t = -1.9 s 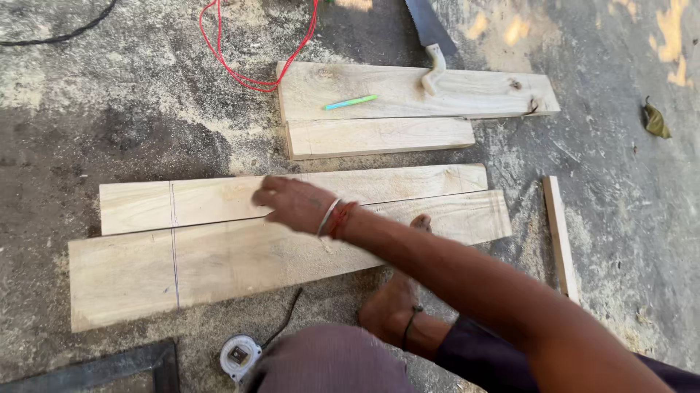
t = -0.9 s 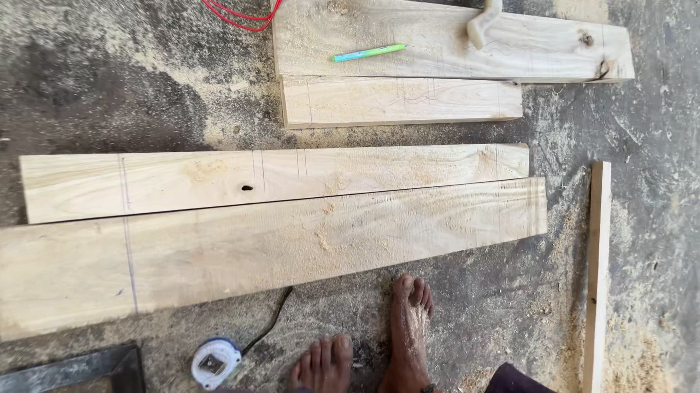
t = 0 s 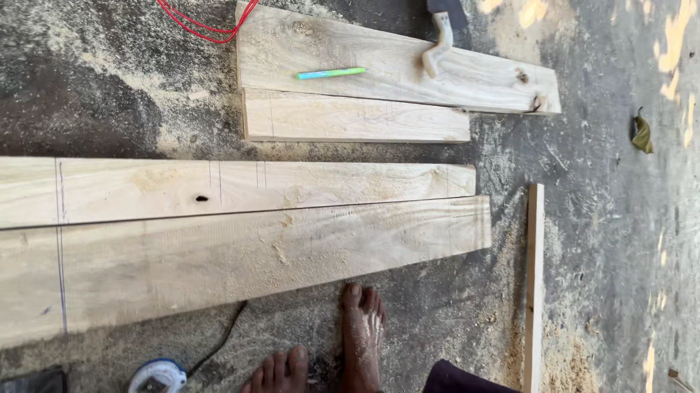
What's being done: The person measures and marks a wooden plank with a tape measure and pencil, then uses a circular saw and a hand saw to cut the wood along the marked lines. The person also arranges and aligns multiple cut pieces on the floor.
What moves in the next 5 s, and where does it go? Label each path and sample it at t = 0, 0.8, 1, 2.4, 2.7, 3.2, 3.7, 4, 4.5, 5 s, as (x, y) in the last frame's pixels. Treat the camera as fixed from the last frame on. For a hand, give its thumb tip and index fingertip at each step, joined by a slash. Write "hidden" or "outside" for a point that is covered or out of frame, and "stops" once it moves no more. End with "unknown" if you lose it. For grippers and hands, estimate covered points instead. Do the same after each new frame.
medium-length pale plank with pen marks: (357, 118) (357, 118) (357, 118) (359, 144) (346, 178) (348, 182) (344, 173) stops
left hand: (305, 347)/(292, 332) outside outside (223, 134)/(195, 135) (214, 166)/(191, 174) (237, 196)/(202, 156) (232, 179)/(196, 143) (227, 176)/(197, 140) stops
right hand: (350, 322)/(360, 299) (535, 202)/(526, 191) (528, 175)/(522, 166) (465, 140)/(479, 132) (434, 170)/(454, 158) (442, 188)/(457, 166) (445, 180)/(455, 152) (448, 186)/(454, 160) stops

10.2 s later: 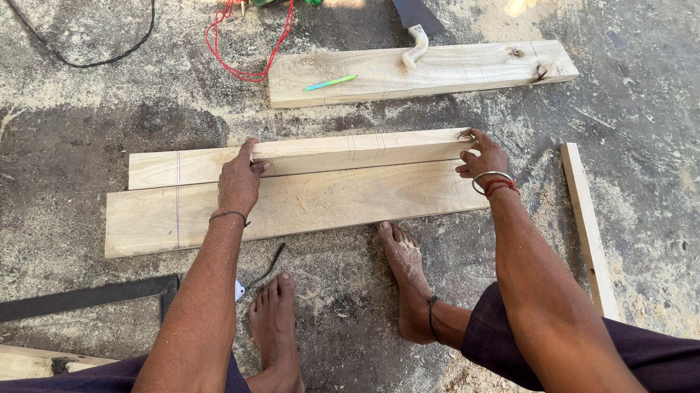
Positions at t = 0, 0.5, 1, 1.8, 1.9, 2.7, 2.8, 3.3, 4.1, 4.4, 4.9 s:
medium-length pale plank with pen marks: (362, 151) (362, 151) (362, 151) (362, 149) (362, 149) (363, 148) (363, 149) (363, 149) (364, 150) (372, 147) (433, 115)
right hand: (462, 155)/(470, 131) (461, 155)/(469, 131) (461, 155)/(467, 131) (462, 154)/(468, 129) (462, 154)/(469, 129) (462, 153)/(469, 129) (462, 153)/(468, 130) (462, 154)/(469, 129) (463, 154)/(471, 130) (474, 142)/(480, 124) (491, 111)/(505, 100)

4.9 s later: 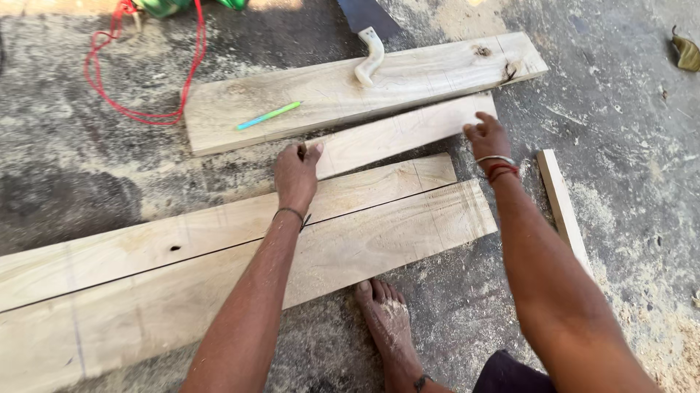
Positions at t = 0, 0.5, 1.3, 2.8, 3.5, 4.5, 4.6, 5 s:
medium-length pale plank with pen marks: (396, 135) (418, 118) (427, 116) (431, 110) (445, 111) stops
left hand: (323, 145)/(311, 159) (340, 166)/(321, 138) (346, 162)/(337, 139) (342, 159)/(333, 139) (365, 167)/(350, 140) (369, 170)/(354, 138) stops
right hand: (459, 123)/(474, 107) (439, 141)/(455, 130) (436, 144)/(458, 123) (475, 114)/(508, 109) (462, 124)/(499, 104) (461, 129)/(498, 106) stops

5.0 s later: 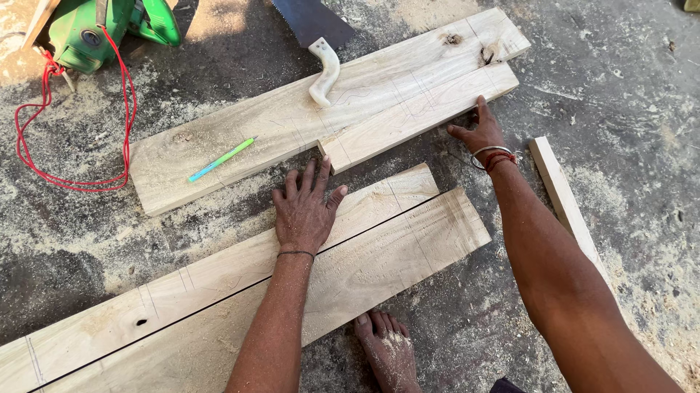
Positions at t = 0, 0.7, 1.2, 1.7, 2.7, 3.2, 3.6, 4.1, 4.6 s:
left hand: (345, 192)/(326, 158) (346, 192)/(325, 158) (347, 192)/(326, 158) (349, 191)/(327, 157) (295, 322)/(266, 281) (193, 299)/(205, 268) (85, 377)/(37, 361) outside outside
right hand: (441, 129)/(481, 92) (442, 133)/(481, 93) (443, 133)/(481, 92) (449, 130)/(491, 91) (344, 201)/(339, 196) (225, 282)/(219, 282) (124, 294)/(106, 297) (241, 267)/(243, 212) (264, 245)/(268, 206)

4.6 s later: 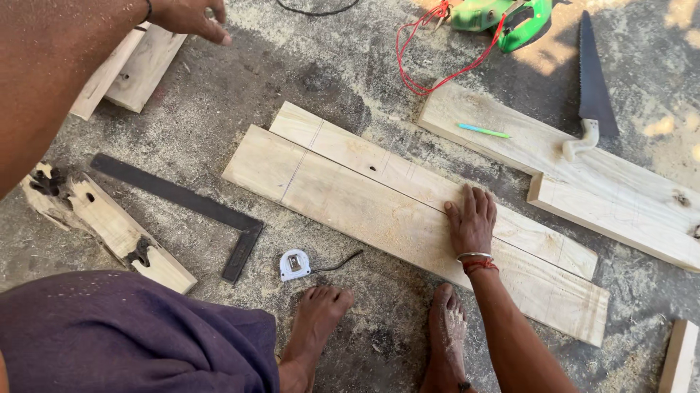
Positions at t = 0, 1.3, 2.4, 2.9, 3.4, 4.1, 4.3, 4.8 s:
short pale wooden block: (98, 30) (98, 30) (98, 30) (97, 25) (152, 40) (401, 158) (394, 153) (389, 172)
left hand: (342, 297)/(347, 292) (275, 161)/(309, 123) (247, 69)/(250, 43) (118, 91)/(59, 28) (148, 92)/(115, 31) (338, 173)/(364, 132) (339, 168)/(369, 133) (345, 179)/(366, 149)
right hand: (445, 201)/(467, 182) (456, 192)/(460, 189) (421, 204)/(423, 205) (415, 207)/(417, 211) (434, 198)/(429, 198) (483, 169)/(468, 153) (481, 172)/(470, 175) (444, 180)/(450, 169)

